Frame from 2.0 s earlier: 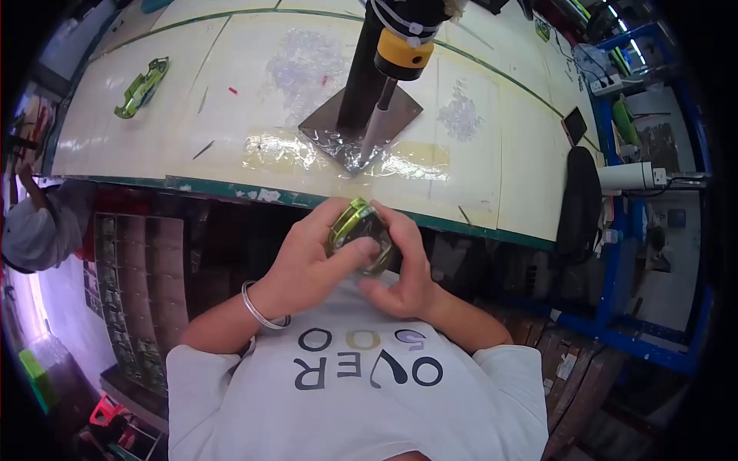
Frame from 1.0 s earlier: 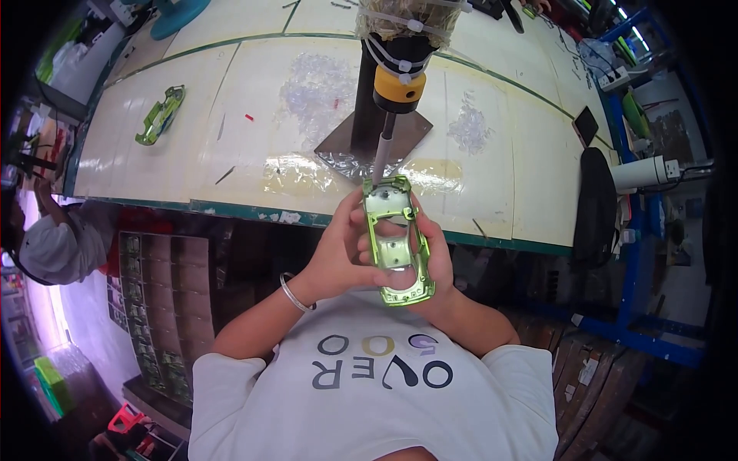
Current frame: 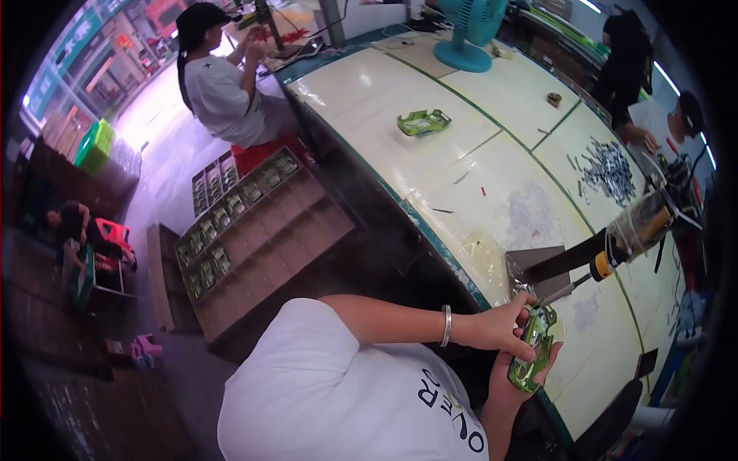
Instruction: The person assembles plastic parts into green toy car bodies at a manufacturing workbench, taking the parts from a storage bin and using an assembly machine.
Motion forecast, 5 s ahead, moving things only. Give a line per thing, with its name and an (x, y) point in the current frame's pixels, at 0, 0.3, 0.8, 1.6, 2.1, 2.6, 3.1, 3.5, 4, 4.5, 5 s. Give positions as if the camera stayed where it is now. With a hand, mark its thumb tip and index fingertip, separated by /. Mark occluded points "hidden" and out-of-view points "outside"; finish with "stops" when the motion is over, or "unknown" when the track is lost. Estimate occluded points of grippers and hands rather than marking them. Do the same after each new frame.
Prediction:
green toy car body: (532, 348) (533, 345) (534, 344) (543, 333) (544, 335) (552, 331) (544, 333) (548, 356) (645, 300) stops
green toy car body: (423, 122) (423, 122) (423, 122) (423, 122) (423, 122) (423, 122) (423, 122) (423, 122) (456, 179) (497, 345) (499, 363)
left hand: (526, 360)/(535, 302) (532, 354)/(536, 298) (534, 349)/(535, 301) (497, 368)/(516, 292) unknown
right hand: (536, 343)/(547, 321) (562, 342)/(542, 311) (562, 337)/(538, 313) (550, 321)/(527, 306) (551, 323)/(529, 310) (553, 324)/(531, 311) (555, 321)/(527, 309) (559, 360)/(537, 341) (631, 340)/(641, 346) (488, 361)/(485, 320) (472, 372)/(499, 341)

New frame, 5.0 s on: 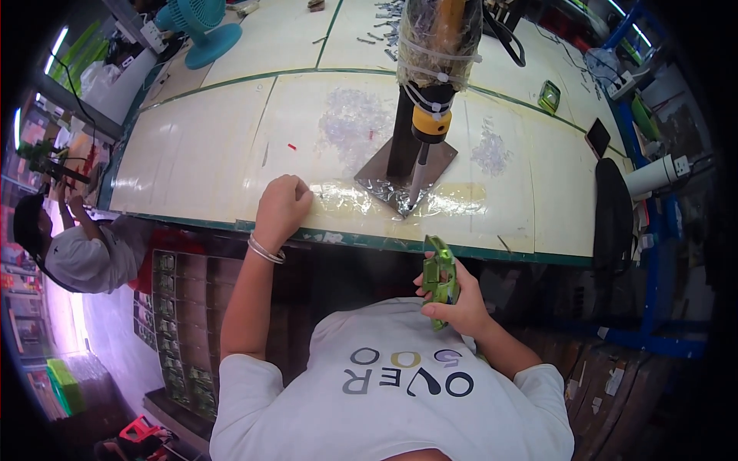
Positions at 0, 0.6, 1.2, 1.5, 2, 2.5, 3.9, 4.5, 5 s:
green toy car body: (441, 280) (396, 287) (403, 299) (408, 304) (433, 289) (456, 280) (416, 271) (420, 273) (424, 288)
left hand: (306, 191)/(302, 191) (354, 275)/(362, 256) (376, 294)/(382, 279) (388, 296)/(391, 282) (334, 169)/(329, 168) (350, 162)/(345, 161) (382, 287)/(384, 263) (400, 293)/(404, 267) (409, 309)/(407, 247)
right hand: (422, 310)/(427, 257) (406, 306)/(404, 257) (417, 308)/(407, 268) (427, 310)/(414, 276) (445, 303)/(441, 263) (452, 294)/(459, 249) (416, 294)/(425, 243) (410, 296)/(425, 244) (404, 325)/(404, 283)

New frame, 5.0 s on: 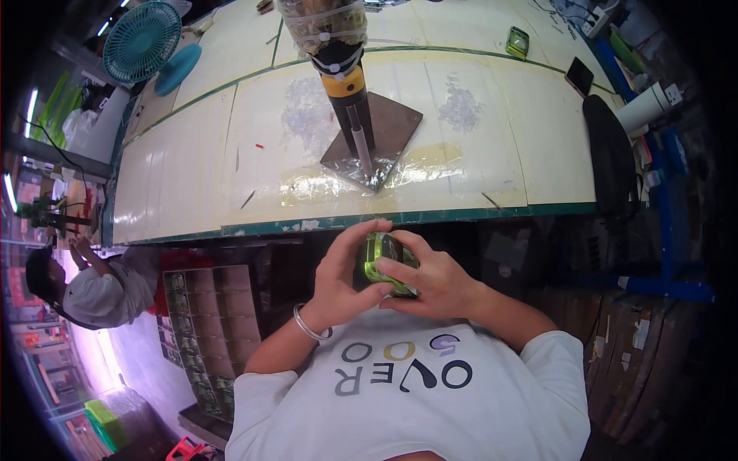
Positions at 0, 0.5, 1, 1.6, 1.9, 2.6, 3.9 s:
green toy car body: (386, 262) (404, 236) (405, 218) (412, 217) (403, 215) (394, 201) (506, 132)
left hand: (390, 286)/(376, 221) (379, 270)/(374, 201) (395, 256)/(362, 180) (409, 244)/(380, 175) (408, 249)/(377, 177) (400, 298)/(353, 190) (370, 278)/(357, 229)
right hand: (391, 303)/(376, 259) (413, 212)/(391, 190) (420, 187)/(365, 193) (441, 187)/(400, 182) (434, 185)/(401, 170) (425, 167)/(396, 194) (523, 141)/(516, 112)

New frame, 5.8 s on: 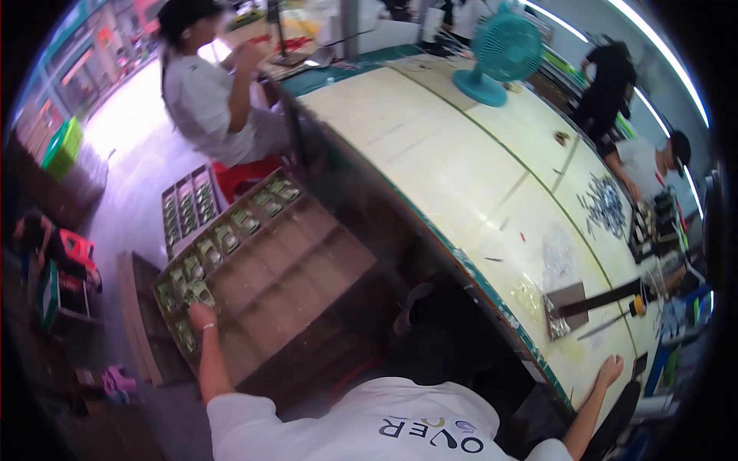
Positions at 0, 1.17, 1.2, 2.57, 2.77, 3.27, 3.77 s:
green toy car body: (204, 296) (525, 203) stops
green toy car body: (190, 305) (506, 187) stops
green toy car body: (179, 280) (179, 280) (179, 280) (178, 289) (176, 289) (263, 194) (479, 170)
green toy car body: (166, 295) (166, 295) (166, 295) (164, 295) (164, 296) (244, 187) (463, 150)
left hand: (203, 306)/(201, 307) (267, 253)/(261, 253) (248, 261)/(243, 262) (178, 296)/(175, 300) (173, 299)/(172, 302) (248, 209)/(247, 206) (468, 161)/(461, 157)
right hand: (613, 356)/(617, 355) (613, 341)/(613, 340) (614, 343)/(612, 342) (606, 374)/(607, 374) (606, 373)/(608, 373) (602, 369)/(603, 367) (596, 370)/(597, 368)

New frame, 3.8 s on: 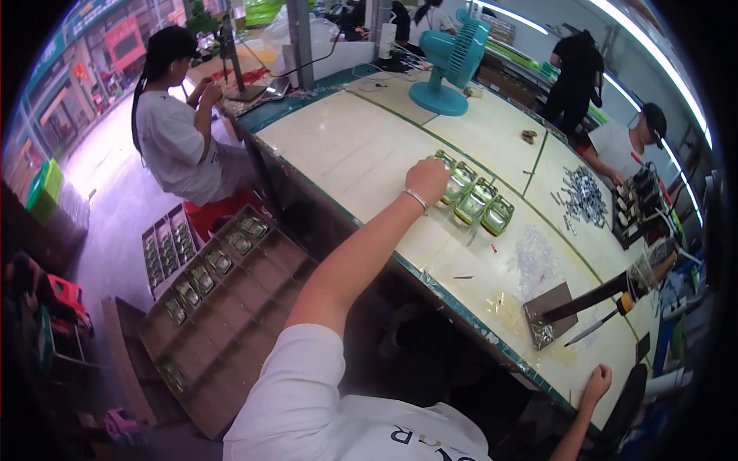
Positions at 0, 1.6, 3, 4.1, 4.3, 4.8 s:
green toy car body: (174, 378) (141, 390) (337, 156) (399, 142) stops
green toy car body: (175, 311) (175, 311) (359, 163) (424, 152) stops
green toy car body: (254, 227) (254, 227) (254, 227) (247, 226) (259, 186) (436, 218)
green toy car body: (239, 242) (239, 242) (239, 242) (231, 235) (246, 179) (423, 189)
left hand: (440, 178)/(433, 175) (176, 363)/(177, 368) (353, 167)/(351, 164) (245, 231)/(242, 234) (251, 196)/(246, 200) (409, 193)/(400, 190)
right hand: (599, 369)/(599, 367) (633, 310)/(633, 313) (608, 365)/(610, 362) (606, 377)/(607, 374) (602, 377)/(604, 374) (602, 363)/(603, 361)

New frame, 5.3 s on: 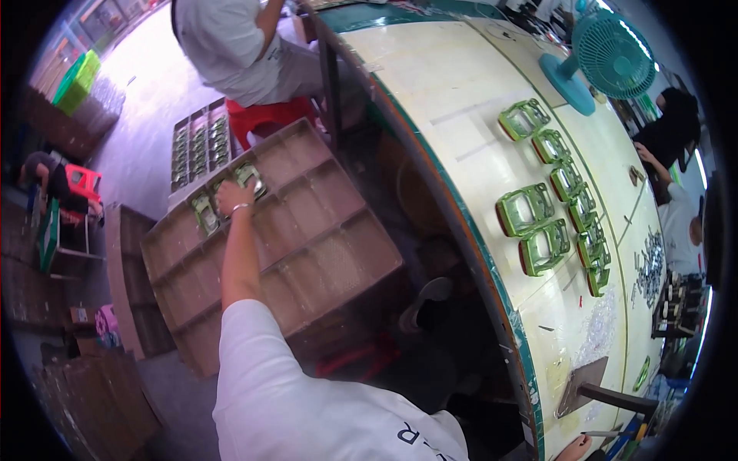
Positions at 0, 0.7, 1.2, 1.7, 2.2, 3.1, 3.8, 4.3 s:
green toy car body: (249, 181) (461, 149) (505, 163) stops
green toy car body: (224, 194) (439, 117) (477, 130) stops
green toy car body: (206, 213) (206, 213) (206, 213) (211, 196) (480, 433) outside outside outside
left hand: (251, 182)/(229, 186) (420, 134)/(413, 123) (292, 140)/(282, 133) (217, 197)/(217, 201) (450, 424)/(453, 422) (557, 270)/(558, 265) outside outside
right hand: (586, 435)/(587, 434) (581, 433)/(581, 433) (586, 431)/(585, 431) (577, 442)/(581, 441) (465, 446)/(494, 411) (472, 455)/(472, 432) outside/(528, 448) outside/(525, 449)

